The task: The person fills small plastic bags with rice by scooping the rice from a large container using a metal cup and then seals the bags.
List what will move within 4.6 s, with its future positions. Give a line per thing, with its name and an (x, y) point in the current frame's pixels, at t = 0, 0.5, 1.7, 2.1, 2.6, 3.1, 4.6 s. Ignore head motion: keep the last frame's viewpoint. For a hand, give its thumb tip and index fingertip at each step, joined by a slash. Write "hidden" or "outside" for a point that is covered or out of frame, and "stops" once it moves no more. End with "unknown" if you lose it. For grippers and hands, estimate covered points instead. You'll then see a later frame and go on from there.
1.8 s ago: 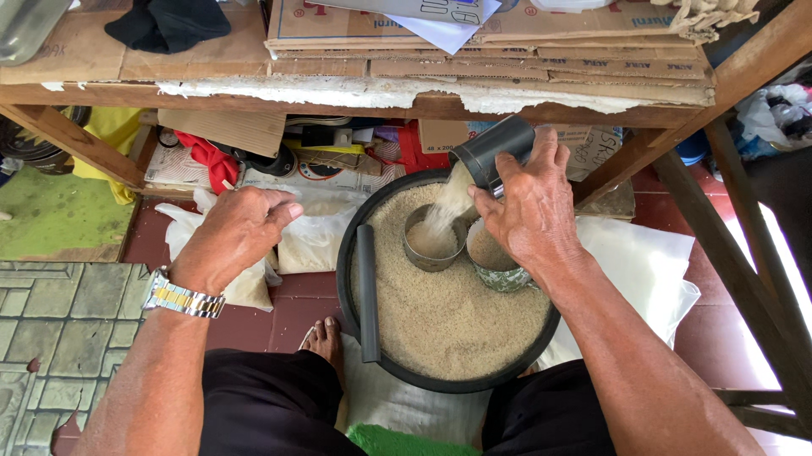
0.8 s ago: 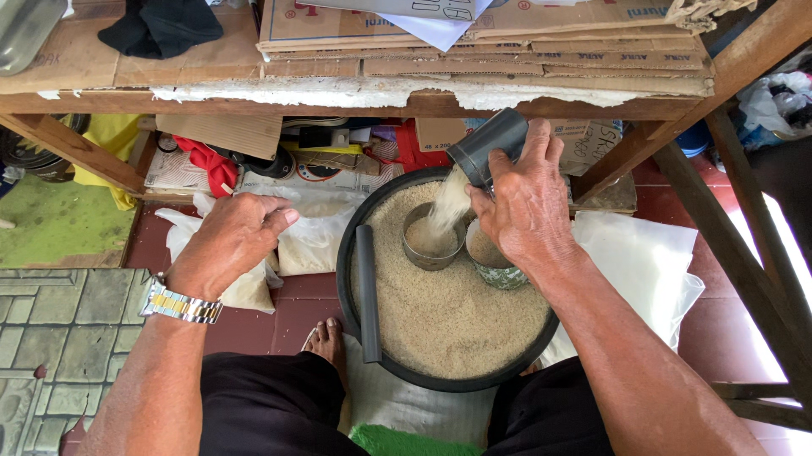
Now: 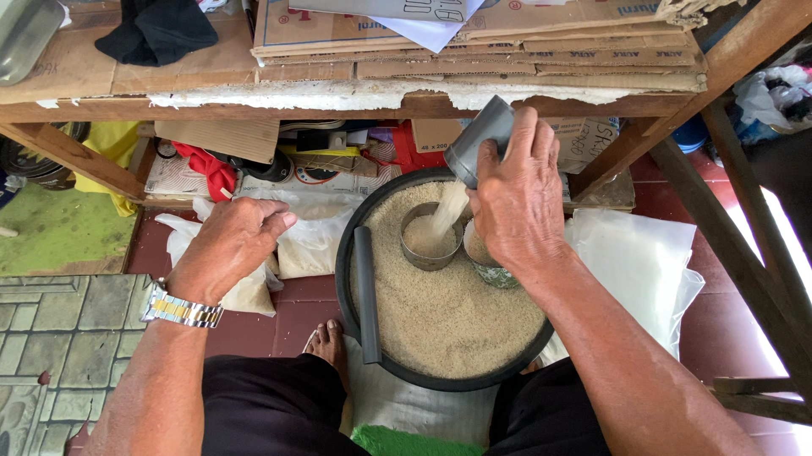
small dark gray measuring cup: (482, 142) (472, 163) (405, 277) (403, 277) (403, 277) (403, 277) (450, 294)
green and white enamel mug: (494, 258) (494, 258) (500, 245) (527, 236) (491, 277) (500, 275) (521, 255)
left hand: (284, 219)/(294, 215) (318, 213)/(317, 204) (391, 288)/(383, 298) (438, 331)/(402, 310) (437, 324)/(410, 312) (495, 311)/(479, 289) (433, 305)/(426, 294)
right hand: (478, 189)/(489, 153) (456, 211)/(482, 165) (523, 262)/(527, 258) (524, 276)/(530, 273) (483, 319)/(489, 322) (510, 302)/(518, 308) (539, 271)/(566, 284)

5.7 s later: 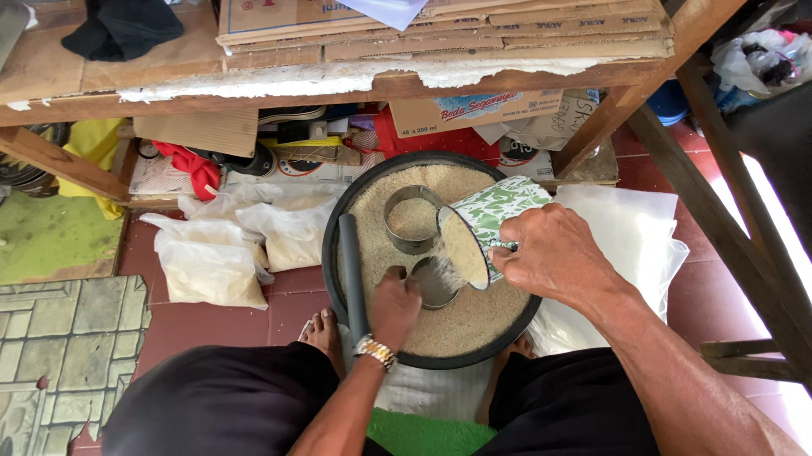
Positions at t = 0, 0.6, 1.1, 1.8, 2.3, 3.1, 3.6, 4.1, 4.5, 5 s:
green and white enamel mug: (492, 228) (491, 229) (485, 232) (490, 231) (491, 230) (481, 230) (490, 223) (474, 229) (488, 221) (477, 227)
left hand: (412, 283)/(410, 277) (340, 276)/(326, 268) (356, 269)/(326, 264) (366, 274)/(326, 264) (366, 280)/(328, 265) stops
right hand: (504, 250)/(531, 263) (501, 258)/(518, 268) (498, 265)/(512, 279) (499, 266)/(507, 276) (496, 270)/(502, 278) (489, 278)/(496, 282) (493, 281)/(502, 282) (488, 278)/(492, 288) (485, 279)/(499, 278) (485, 284)/(494, 289)

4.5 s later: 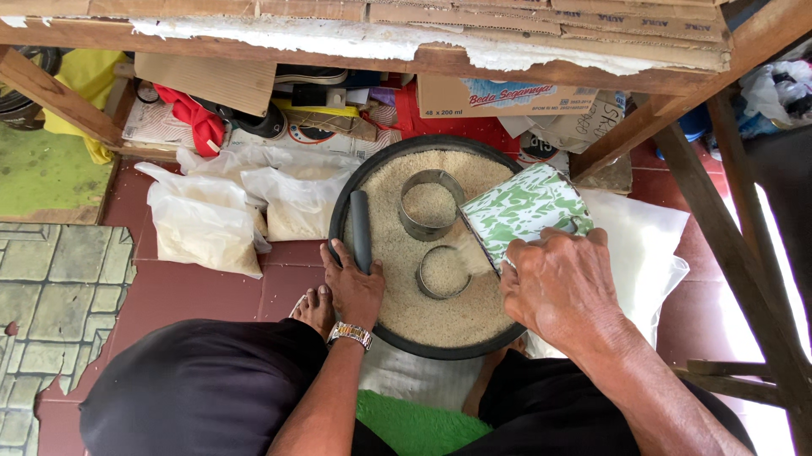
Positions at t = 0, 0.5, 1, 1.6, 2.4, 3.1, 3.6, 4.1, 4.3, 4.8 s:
green and white enamel mug: (524, 217) (515, 222) (511, 228) (510, 226) (502, 222) (527, 230) (512, 215) stops
gray plastic pipe: (363, 257) (363, 257) (363, 257) (363, 257) (363, 257) (363, 257) (363, 257) (379, 258) (384, 245) (455, 259)
left hand: (377, 263)/(334, 241) (376, 262)/(335, 241) (371, 254)/(335, 242) (371, 254)/(335, 242) (372, 256)/(335, 243) (377, 261)/(337, 243) (375, 258)/(349, 236) (386, 253)/(365, 231) (402, 244)/(377, 218) (448, 254)/(437, 241)
right hand: (513, 275)/(526, 276) (515, 281)/(522, 287) (504, 300)/(513, 294) (506, 289)/(513, 288) (499, 289)/(509, 290) (547, 233)/(554, 248) (528, 222)/(532, 240) (522, 227)/(527, 234) (532, 241)/(543, 239) (465, 292)/(465, 270)

